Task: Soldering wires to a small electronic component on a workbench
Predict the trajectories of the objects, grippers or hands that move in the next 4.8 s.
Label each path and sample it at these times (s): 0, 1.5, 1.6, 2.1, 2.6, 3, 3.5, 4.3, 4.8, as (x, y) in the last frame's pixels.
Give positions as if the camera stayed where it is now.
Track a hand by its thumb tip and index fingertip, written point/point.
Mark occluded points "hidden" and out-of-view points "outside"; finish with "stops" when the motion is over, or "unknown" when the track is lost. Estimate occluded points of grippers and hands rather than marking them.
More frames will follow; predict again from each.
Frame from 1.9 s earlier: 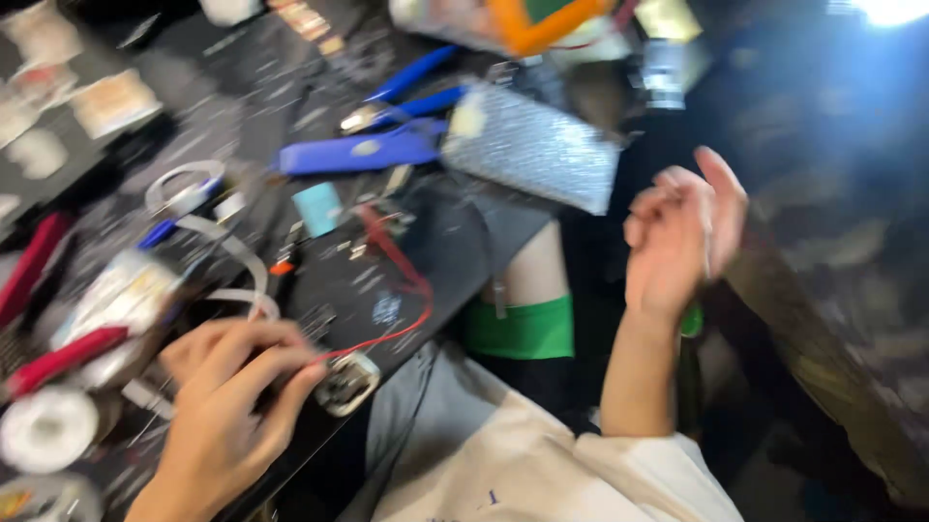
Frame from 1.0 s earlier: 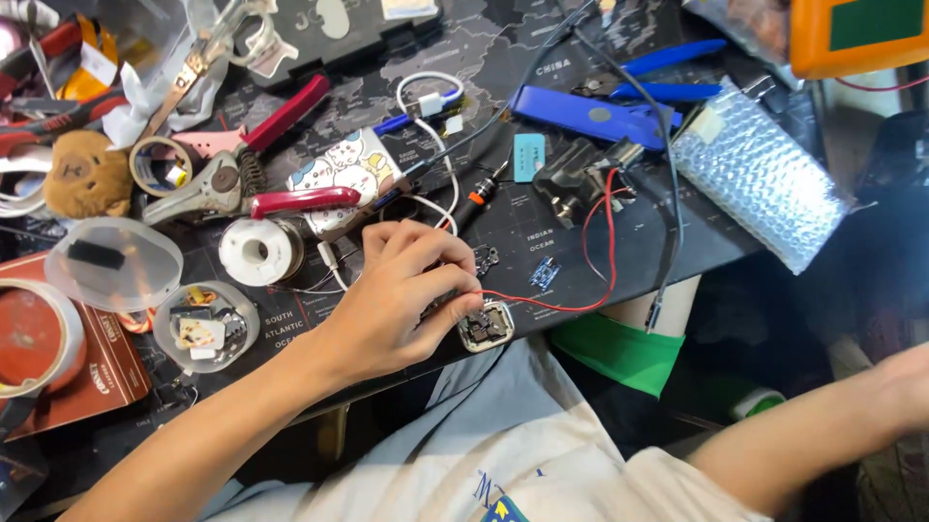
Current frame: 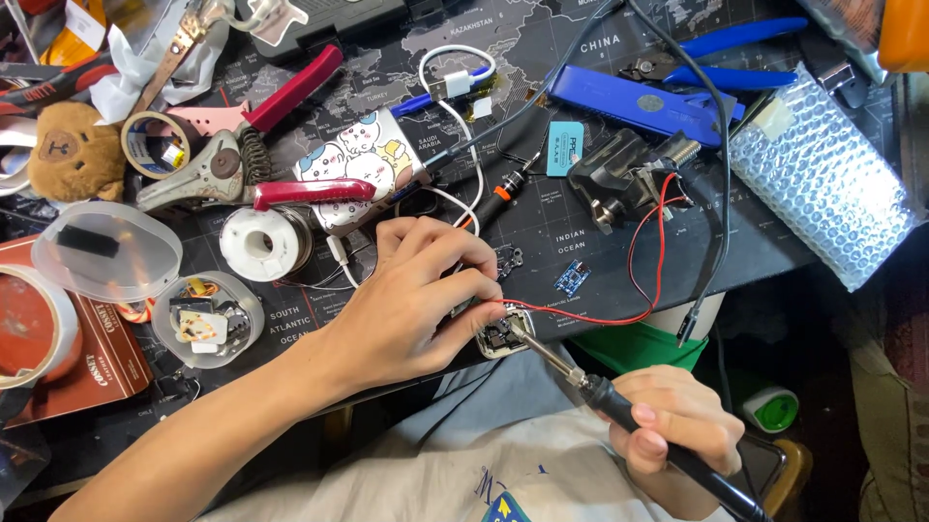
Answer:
black-handled soldering iron: (631, 416) (647, 400) (647, 401) (649, 404) (656, 428) (659, 476) (629, 399) (588, 367) (578, 371)
red and black wires with small component: (653, 307) (657, 310) (658, 310) (661, 315) (665, 322) (630, 329) (618, 338) (616, 320) (608, 317)
left hand: (503, 306)/(487, 302) (508, 313)/(488, 308) (508, 313)/(488, 308) (506, 315)/(489, 312) (502, 333)/(488, 327) (466, 369)/(465, 364) (468, 383)/(467, 367) (498, 364)/(489, 363) (487, 366)/(480, 367)
right hand: (657, 433)/(654, 417) (676, 408)/(662, 391) (673, 410)/(659, 394) (678, 418)/(665, 396) (702, 471)/(682, 435) (669, 520)/(675, 502) (543, 372)/(581, 431) (511, 352)/(548, 399) (505, 359)/(542, 402)

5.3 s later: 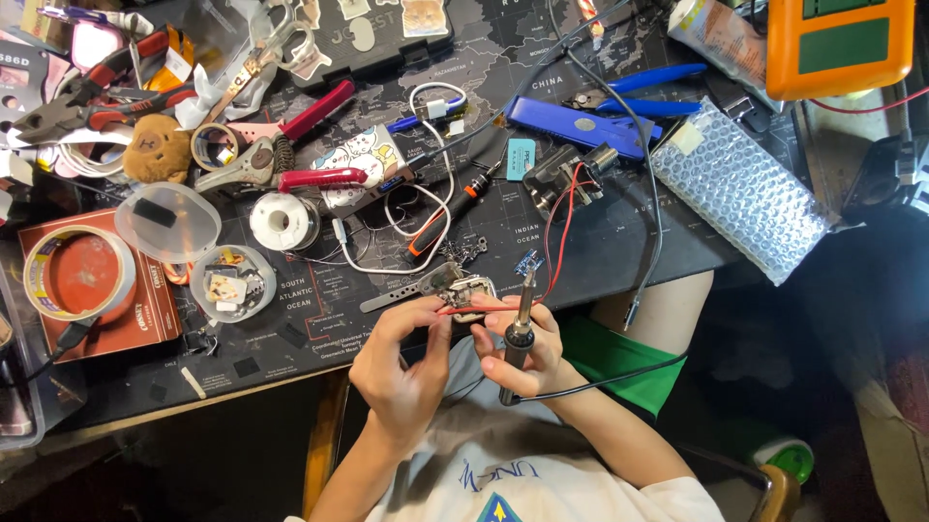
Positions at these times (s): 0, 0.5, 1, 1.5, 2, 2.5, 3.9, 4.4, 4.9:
black-handled soldering iron: (518, 338) (617, 347) (650, 315) (673, 307) (659, 285) (637, 287) (670, 291) (652, 344) (641, 346)
red and black wires with small component: (546, 293) (578, 299) (581, 297) (565, 303) (578, 297) (520, 288) (525, 284) (516, 295) (500, 302)
opened smartwatch: (472, 297) (442, 308) stops
left hand: (439, 316)/(435, 320) (483, 345)/(477, 346) (539, 345)/(543, 349) (547, 365)/(537, 351) (549, 362)/(576, 347) (549, 335)/(540, 319) (587, 307)/(582, 303) (596, 310)/(587, 303) (586, 299)/(583, 292)
right hand: (481, 331)/(485, 363) (534, 357)/(576, 387) (559, 350)/(626, 355) (582, 335)/(649, 346) (580, 309)/(631, 320) (561, 316)/(613, 323) (615, 310)/(654, 321) (602, 334)/(630, 359) (595, 335)/(624, 354)

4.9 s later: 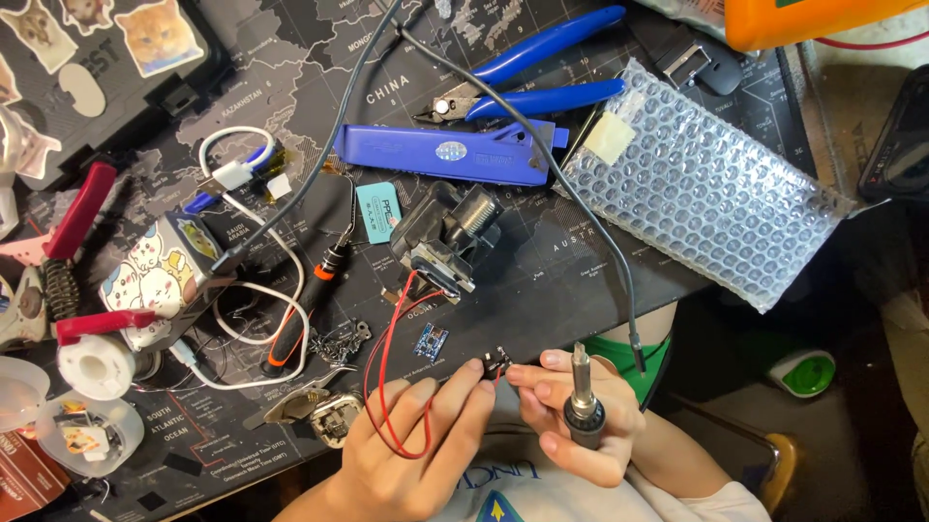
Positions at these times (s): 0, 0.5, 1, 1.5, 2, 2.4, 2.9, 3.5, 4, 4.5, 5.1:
black-handled soldering iron: (584, 413) (584, 398) (588, 393) (625, 376) (566, 387) (597, 403) (644, 423) (648, 418) (649, 432) (647, 442) (658, 436)
red and black wires with small component: (386, 413) (383, 419) (393, 409) (395, 403) (398, 404) (401, 403) (408, 403) (409, 403) stops
left hand: (486, 407)/(486, 387) (479, 388)/(490, 358) (482, 379)/(495, 354) (475, 393)/(494, 355) (477, 392)/(495, 355) (476, 389)/(492, 354) (473, 380)/(488, 354) (474, 377)/(487, 354) (475, 382)/(486, 354) (469, 390)/(486, 355) (471, 390)/(487, 355)
right hand: (532, 393)/(557, 440) (536, 387)/(551, 426) (543, 387)/(555, 429) (575, 418)/(592, 423) (535, 395)/(542, 416) (602, 473)/(593, 444) (659, 438)/(668, 423) (654, 418)/(664, 413) (638, 433)/(659, 423) (622, 442)/(650, 442) (631, 426)/(654, 427)

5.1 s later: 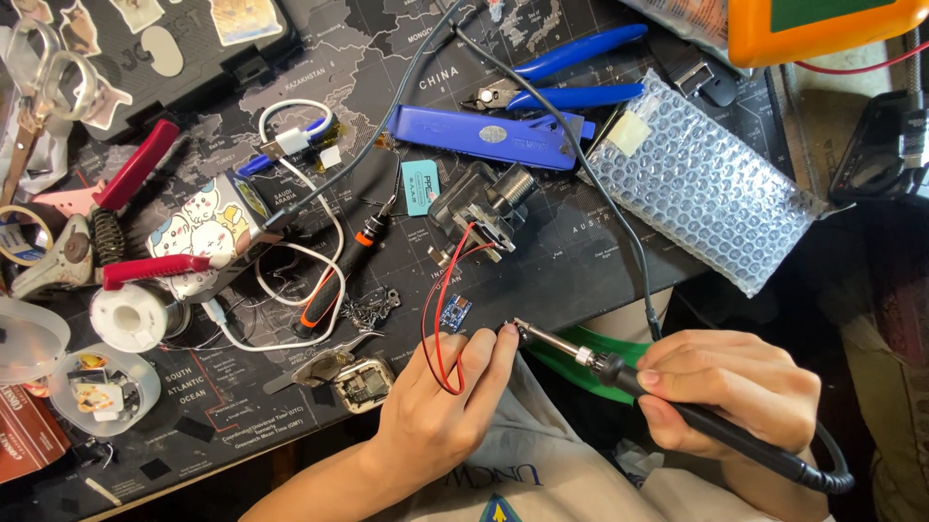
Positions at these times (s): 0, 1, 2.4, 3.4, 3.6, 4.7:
black-handled soldering iron: (660, 397) (657, 399) (750, 385) (661, 358) (588, 354) (587, 330)
red and black wires with small component: (438, 362) (440, 361) (433, 352) (380, 349) (379, 348) (380, 356)
left hand: (493, 355)/(506, 326) (491, 350)/(507, 325) (487, 370)/(510, 331) (487, 369)/(485, 352) (488, 372)/(488, 354) (481, 404)/(493, 390)
right hand: (637, 388)/(656, 392) (644, 395)/(653, 390) (787, 413)/(781, 381) (651, 417)/(615, 379) (558, 407)/(572, 392) (530, 397)/(585, 386)

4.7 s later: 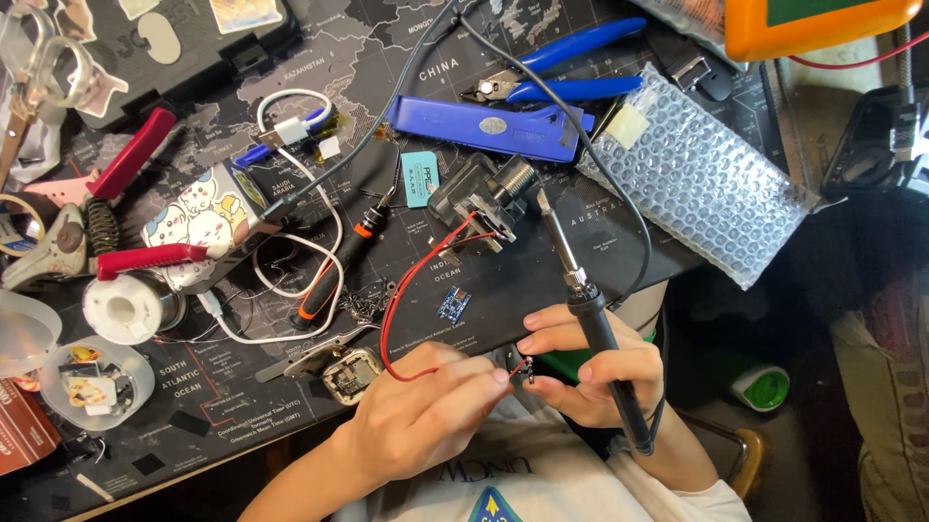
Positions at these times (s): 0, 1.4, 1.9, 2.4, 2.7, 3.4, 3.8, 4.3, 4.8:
black-handled soldering iron: (592, 319) (571, 319) (586, 329) (586, 327) (593, 326) (630, 353) (595, 361) (571, 352) (579, 338)
red and black wires with small component: (385, 345) (396, 325) (407, 329) (425, 338) (426, 343) (455, 346) (467, 341) (460, 336) (461, 336)
left hand: (487, 393)/(499, 378) (446, 368)/(467, 343) (467, 364)/(453, 331) (474, 363)/(475, 353) (479, 368)/(483, 361) (469, 366)/(488, 351) (480, 364)/(503, 340) (486, 356)/(507, 326) (508, 352)/(518, 323)
right hand: (535, 386)/(592, 374) (511, 352)/(553, 367) (521, 356)/(569, 374) (521, 358)/(569, 373) (525, 358)/(575, 371) (555, 365)/(599, 392) (528, 366)/(558, 396) (520, 351)/(540, 384) (515, 347)/(544, 378)

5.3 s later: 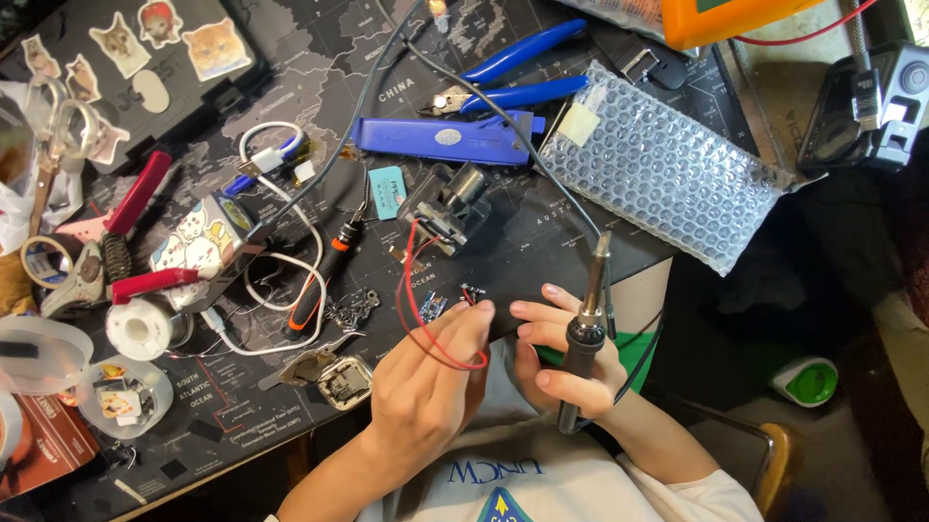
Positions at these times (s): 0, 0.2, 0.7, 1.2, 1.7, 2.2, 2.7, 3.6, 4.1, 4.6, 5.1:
black-handled soldering iron: (585, 338) (585, 331) (594, 326) (558, 329) (556, 322) (565, 340) (576, 338) (636, 347) (586, 337) (570, 312) (575, 307)
red and black wires with small component: (421, 331) (420, 332) (397, 366) (402, 369) (398, 364) (403, 360) (397, 354) (389, 353) (395, 355) (410, 351) (414, 347)
left hand: (481, 336)/(485, 309) (472, 328)/(481, 306) (466, 323)/(475, 313) (463, 333)/(479, 324) (480, 325)/(490, 317) (478, 323)/(489, 316) (484, 320)/(493, 313) (490, 315)/(495, 302) (494, 318)/(495, 304) (487, 317)/(505, 301) (487, 309)/(505, 294)
right hand: (526, 347)/(550, 377) (531, 342)/(549, 372) (536, 341)/(548, 360) (516, 329)/(526, 359) (510, 325)/(523, 350) (525, 354)/(518, 328) (529, 351)/(532, 343) (577, 375)/(578, 361) (553, 354)/(552, 338) (536, 316)/(548, 342) (535, 320)/(550, 336)

